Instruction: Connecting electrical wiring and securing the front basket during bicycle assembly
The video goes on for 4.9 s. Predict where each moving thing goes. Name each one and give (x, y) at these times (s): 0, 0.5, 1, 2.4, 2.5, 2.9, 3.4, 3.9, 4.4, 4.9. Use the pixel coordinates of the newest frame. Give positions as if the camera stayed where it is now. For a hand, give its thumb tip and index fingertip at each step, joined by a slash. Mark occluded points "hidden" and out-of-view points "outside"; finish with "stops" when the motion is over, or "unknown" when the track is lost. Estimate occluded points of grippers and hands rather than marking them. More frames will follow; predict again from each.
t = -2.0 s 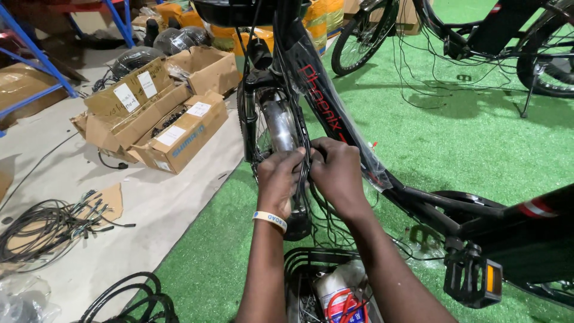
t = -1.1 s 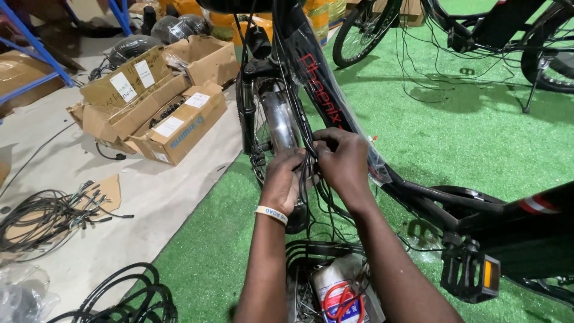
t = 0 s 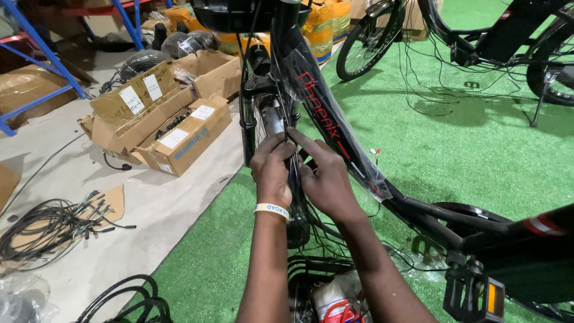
bundle of black bicycle cables: (295, 161) (296, 161) (299, 160) (297, 168) (298, 165) (304, 166) (304, 168) (304, 171) (303, 172) (300, 174)
left hand: (292, 144)/(286, 136) (294, 144)/(290, 130) (298, 146)/(294, 133) (297, 145)/(299, 147) (298, 147)/(297, 150) (302, 147)/(305, 144) (300, 149)/(304, 145) (296, 151)/(300, 148) (295, 151)/(302, 149) (302, 154)/(296, 150)
right hand: (302, 166)/(289, 128) (305, 166)/(289, 132) (302, 167)/(286, 124) (305, 153)/(301, 146) (306, 153)/(304, 147) (310, 160)/(320, 149) (311, 167)/(316, 157) (310, 171)/(310, 167) (312, 181)/(308, 179) (311, 171)/(305, 168)

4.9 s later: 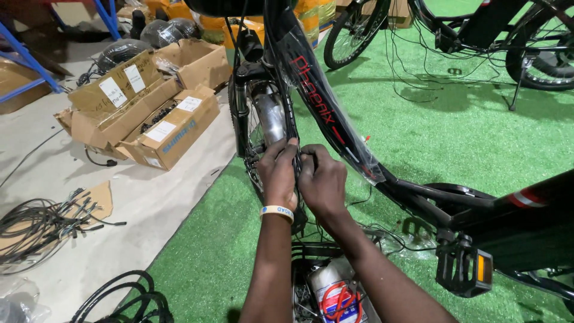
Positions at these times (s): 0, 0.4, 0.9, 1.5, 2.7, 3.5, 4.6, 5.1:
bundle of black bicycle cables: (297, 160) (299, 157) (301, 155) (301, 153) (291, 134) (301, 135) (304, 134) (317, 149)
left hand: (298, 140)/(292, 136) (297, 140)/(292, 139) (299, 151)/(292, 143) (302, 135)/(306, 138) (293, 135)/(290, 114) (306, 135)/(307, 128) (308, 128)/(309, 128) (311, 155)/(313, 153)
right hand: (308, 156)/(302, 153) (308, 150)/(301, 149) (309, 149)/(303, 147) (305, 151)/(300, 149) (286, 103)/(287, 102) (289, 92)/(283, 98) (311, 143)/(311, 137) (323, 158)/(322, 148)

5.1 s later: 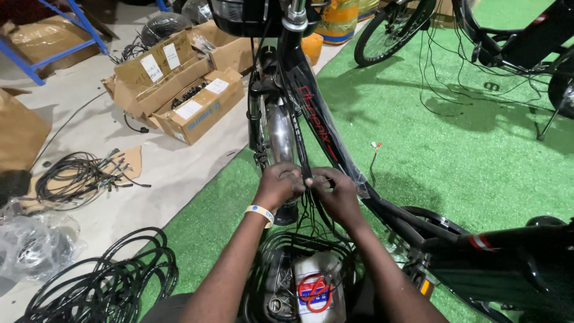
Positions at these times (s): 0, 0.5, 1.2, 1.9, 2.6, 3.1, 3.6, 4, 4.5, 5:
bundle of black bicycle cables: (306, 169) (307, 170) (313, 169) (311, 166) (302, 169) (308, 168) (302, 161) stops
left hand: (300, 173)/(303, 170) (308, 175)/(306, 172) (311, 172)/(312, 164) (302, 161)/(304, 152) (302, 173)/(309, 163) (300, 166)/(306, 159) (292, 117)/(293, 115) (294, 138)/(294, 130) (309, 204)/(307, 200) (314, 179)/(313, 180)
right hand: (308, 178)/(310, 169) (307, 195)/(314, 185) (303, 207)/(318, 197) (334, 209)/(350, 194) (316, 185)/(312, 181) (334, 217)/(338, 215) (323, 193)/(327, 186) (311, 134)/(303, 128) (292, 125)/(280, 125) (292, 103)/(279, 111)

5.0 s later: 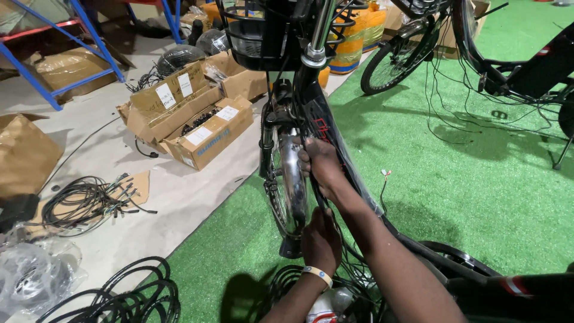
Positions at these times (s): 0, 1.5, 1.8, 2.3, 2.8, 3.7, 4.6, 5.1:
bundle of black bicycle cables: (317, 188) (297, 140) (300, 140) (299, 141) (298, 142) (312, 177) (332, 201) (331, 197)
left hand: (328, 211)/(327, 212) (294, 123)/(290, 121) (296, 123)/(292, 122) (298, 119)/(292, 125) (284, 123)/(286, 125) (297, 129)/(307, 137) (313, 160)/(323, 167) (313, 154)/(318, 158)
right hand: (306, 135)/(293, 142) (301, 137)/(301, 147) (299, 141)/(300, 131) (296, 136)/(299, 128) (297, 141)/(300, 135) (310, 181)/(314, 171) (346, 234)/(353, 243) (348, 229)/(344, 240)

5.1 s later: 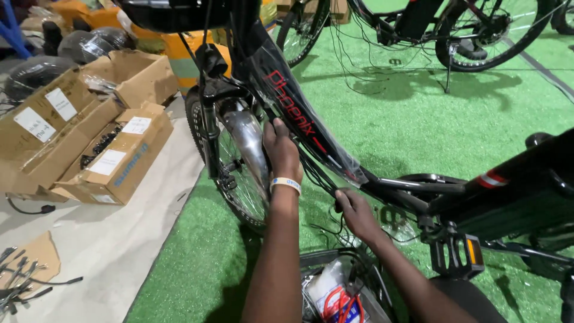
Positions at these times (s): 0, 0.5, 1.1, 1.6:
left hand: (274, 123)/(281, 126) (272, 122)/(262, 118) (277, 123)/(271, 119) (280, 119)/(268, 116)
right hand: (337, 191)/(335, 206) (326, 192)/(328, 200) (331, 189)/(330, 190) (336, 195)/(332, 202)

